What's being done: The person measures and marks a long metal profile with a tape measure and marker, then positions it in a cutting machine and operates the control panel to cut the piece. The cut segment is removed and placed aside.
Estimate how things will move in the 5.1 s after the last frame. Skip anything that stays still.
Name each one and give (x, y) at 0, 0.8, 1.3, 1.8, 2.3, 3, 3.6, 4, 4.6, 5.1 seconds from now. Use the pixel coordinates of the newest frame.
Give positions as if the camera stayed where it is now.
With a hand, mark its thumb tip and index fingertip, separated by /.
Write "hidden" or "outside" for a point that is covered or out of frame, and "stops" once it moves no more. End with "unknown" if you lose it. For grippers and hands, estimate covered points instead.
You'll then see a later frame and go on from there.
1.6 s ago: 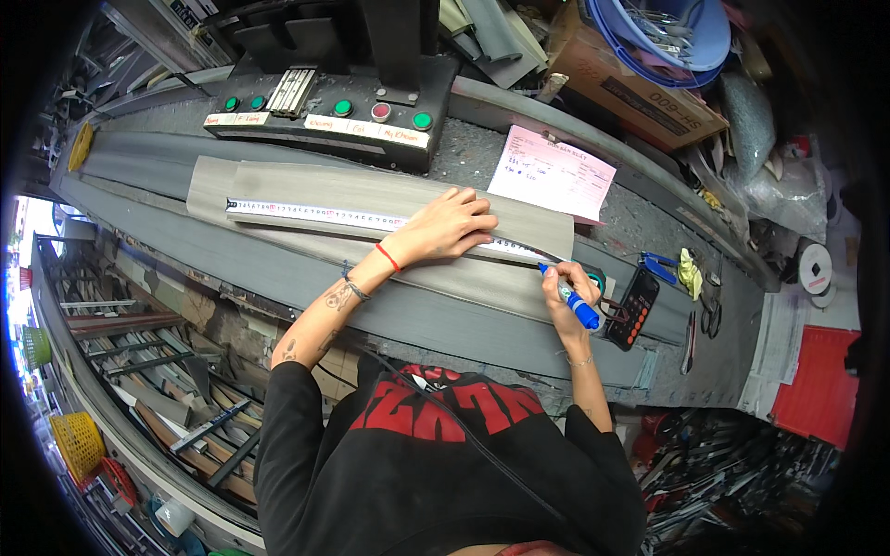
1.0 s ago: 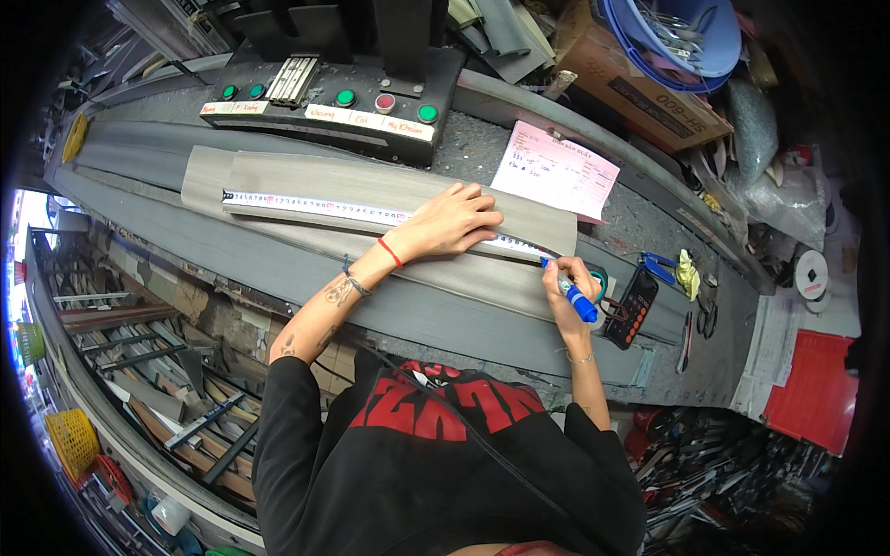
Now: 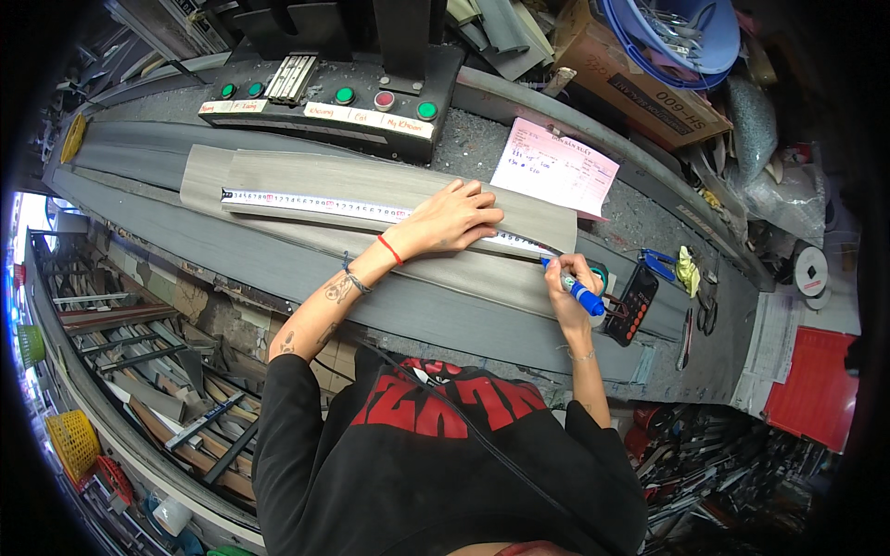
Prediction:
teal tape measure: (589, 274) (577, 270) (511, 237) (380, 441) (457, 494) (508, 484) (511, 480) (506, 491) (496, 499) (504, 465)
blue marker: (576, 288) (579, 301) (539, 251) (402, 425) (474, 480) (523, 470) (527, 466) (521, 478) (514, 483) (524, 449)
blue marker cap: hidden hidden (391, 374) (486, 530) (518, 519) (545, 526) (554, 532) hidden hidden hidden
right hand: (551, 261)/(558, 266) (563, 282)/(585, 276) (504, 256)/(522, 228) (389, 448)/(366, 434) (468, 498)/(449, 487) (517, 490)/(499, 476) (518, 486)/(504, 473) (514, 496)/(498, 486) (503, 505)/(490, 490) (508, 473)/(498, 457)

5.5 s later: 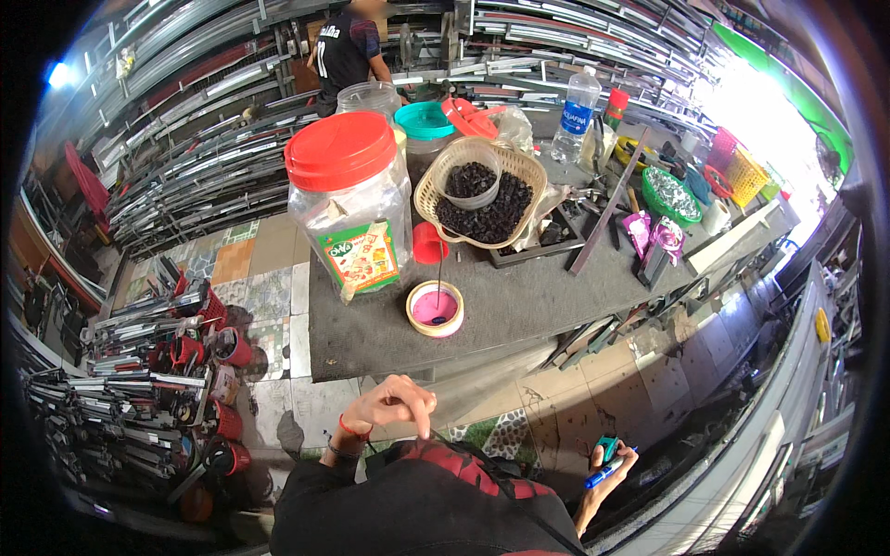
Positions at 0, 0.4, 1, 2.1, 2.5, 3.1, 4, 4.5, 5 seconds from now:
teal tape measure: (609, 449) (597, 449) (583, 466) outside outside outside stops
blue marker: (605, 473) (600, 471) (587, 488) outside outside outside (779, 507) (757, 497) outside
blue marker cap: hidden hidden (435, 380) (591, 427) (631, 435) (700, 520) (715, 516) (703, 504) hidden
left hand: (415, 417)/(424, 432) (449, 369)/(451, 371) (446, 366)/(452, 365) (650, 432)/(638, 439) (623, 448)/(614, 451) (693, 521)/(696, 530) (710, 516)/(718, 523) (707, 505)/(696, 508) (719, 485)/(742, 506)
right hand: (600, 445)/(618, 452) (591, 447)/(610, 452) (577, 467)/(597, 470) outside outside outside (719, 537)/(711, 539) (702, 510)/(695, 517) outside

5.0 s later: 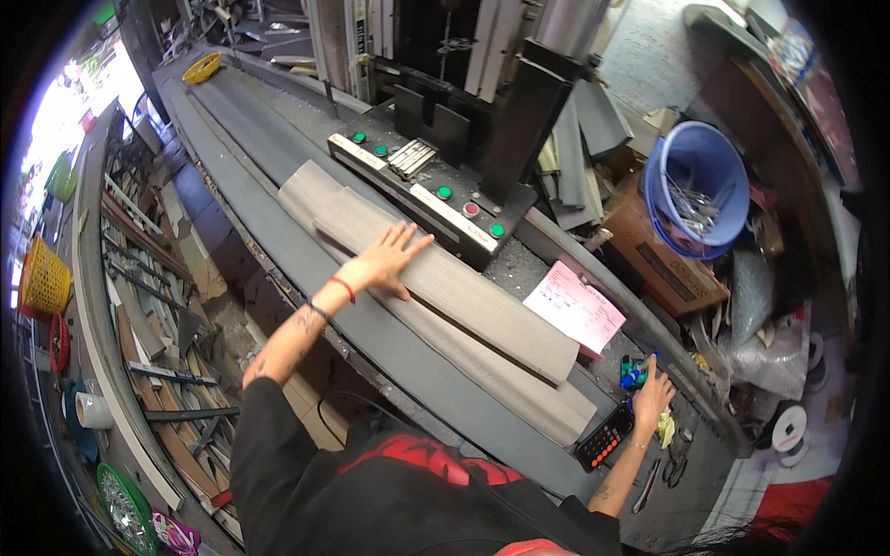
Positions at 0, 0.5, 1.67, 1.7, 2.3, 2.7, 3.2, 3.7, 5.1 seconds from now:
blue marker: (649, 368) (598, 328) hidden hidden hidden hidden hidden hidden hidden
long beige metal profile: (445, 285) (395, 234) (343, 94) (343, 94) (348, 103) (380, 134) (427, 147) (428, 128) (414, 123)
left hand: (404, 300)/(434, 237) (365, 245)/(396, 201) (315, 96)/(319, 65) (315, 95)/(319, 64) (288, 61)/(287, 70) (303, 64)/(305, 71) (339, 79)/(334, 85) (349, 83)/(346, 89) (348, 87)/(343, 93)
right hand: (641, 384)/(654, 354) (439, 306)/(466, 237) (371, 119)/(379, 110) (372, 117)/(380, 108) (374, 121)/(387, 87) (359, 209)/(376, 195) (503, 260)/(518, 255) (538, 234)/(542, 229) (542, 240)/(544, 234)

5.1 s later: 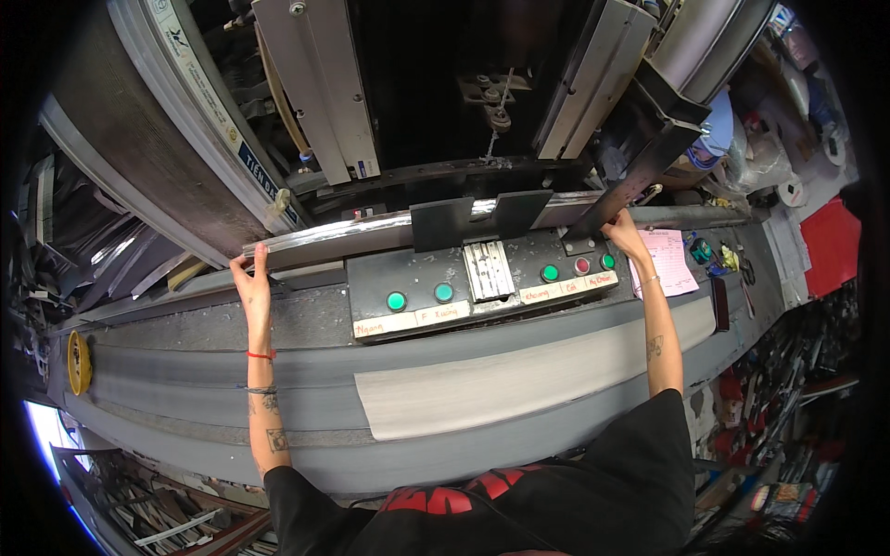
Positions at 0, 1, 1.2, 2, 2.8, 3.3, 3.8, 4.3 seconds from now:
long beige metal profile: (434, 227) (422, 243) stops
left hand: (259, 245)/(254, 255) (407, 339)/(405, 308) (406, 332)/(405, 302) (445, 316)/(453, 290) (366, 440)/(358, 429) (357, 452)/(352, 443) (378, 499)/(369, 493) (500, 553)/(493, 553)
right hand: (597, 224)/(592, 216) (629, 282)/(627, 266) (633, 314)/(631, 299) (574, 282)/(581, 257) (577, 260)/(580, 261) (575, 259)/(578, 261) (597, 269)/(595, 257) (452, 407)/(448, 404)

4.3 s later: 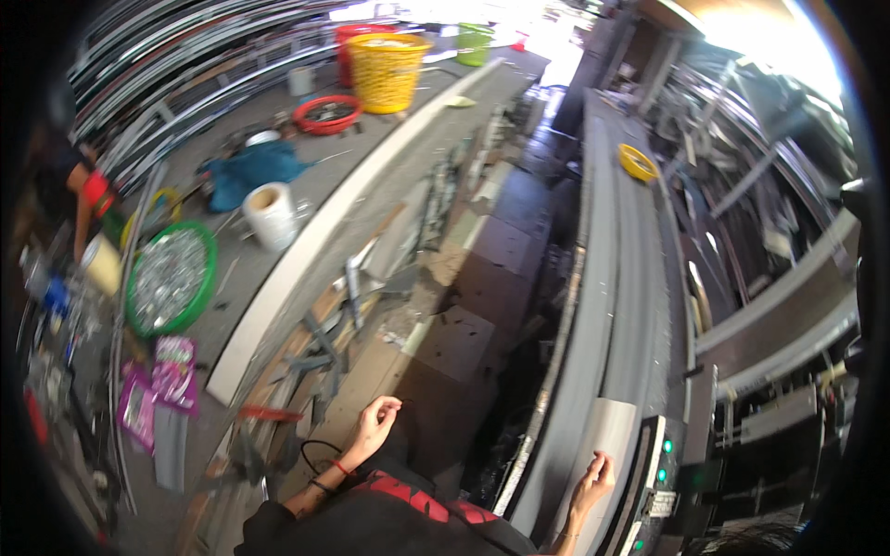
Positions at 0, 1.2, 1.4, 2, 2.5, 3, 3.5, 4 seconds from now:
long beige metal profile: (699, 438) (699, 438) (699, 438) (699, 438) (699, 438) (699, 438) (713, 439) (716, 421)
left hand: (395, 409)/(399, 404) (543, 449)/(557, 439) (594, 454)/(614, 448) (627, 471)/(654, 473) (627, 454)/(650, 453) (683, 352)/(695, 350) (698, 370)/(710, 379) (697, 337)/(705, 341)
right hand: (601, 457)/(594, 456) outside outside outside outside outside (638, 474)/(646, 477) (657, 434)/(662, 435)

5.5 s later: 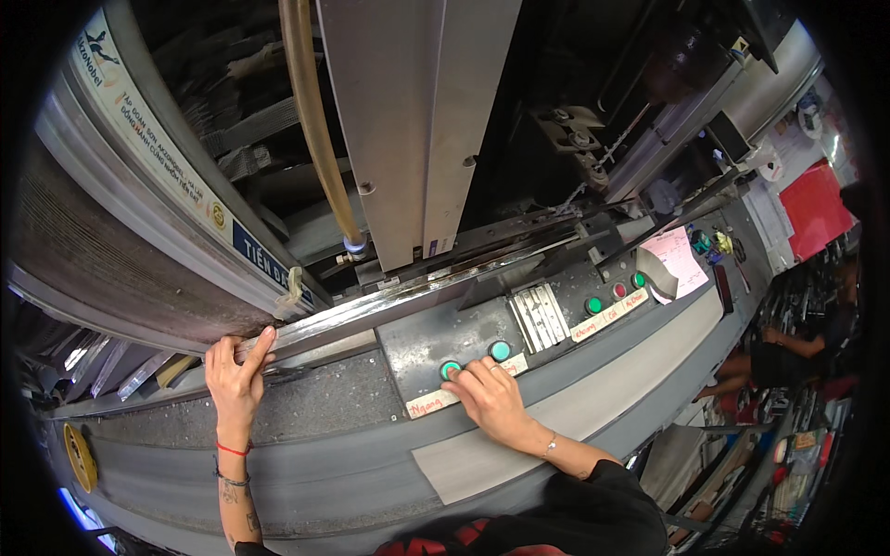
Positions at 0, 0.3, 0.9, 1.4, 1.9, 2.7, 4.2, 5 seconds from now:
long beige metal profile: (420, 300) (422, 299) (424, 294) (419, 286) (408, 286) (413, 275) stops
left hand: (267, 357)/(269, 329) (264, 357)/(267, 329) (269, 353)/(271, 325) (264, 356)/(261, 331) (261, 349)/(237, 334) (253, 482)/(240, 470) (269, 476)/(265, 469) (269, 475)/(263, 468)
right hand: (447, 388)/(454, 378) (448, 387)/(454, 377) (449, 385)/(455, 376) (487, 384)/(490, 359) (496, 347)/(503, 352) (619, 265)/(623, 260) (580, 297)/(590, 283) (577, 295)/(588, 283)

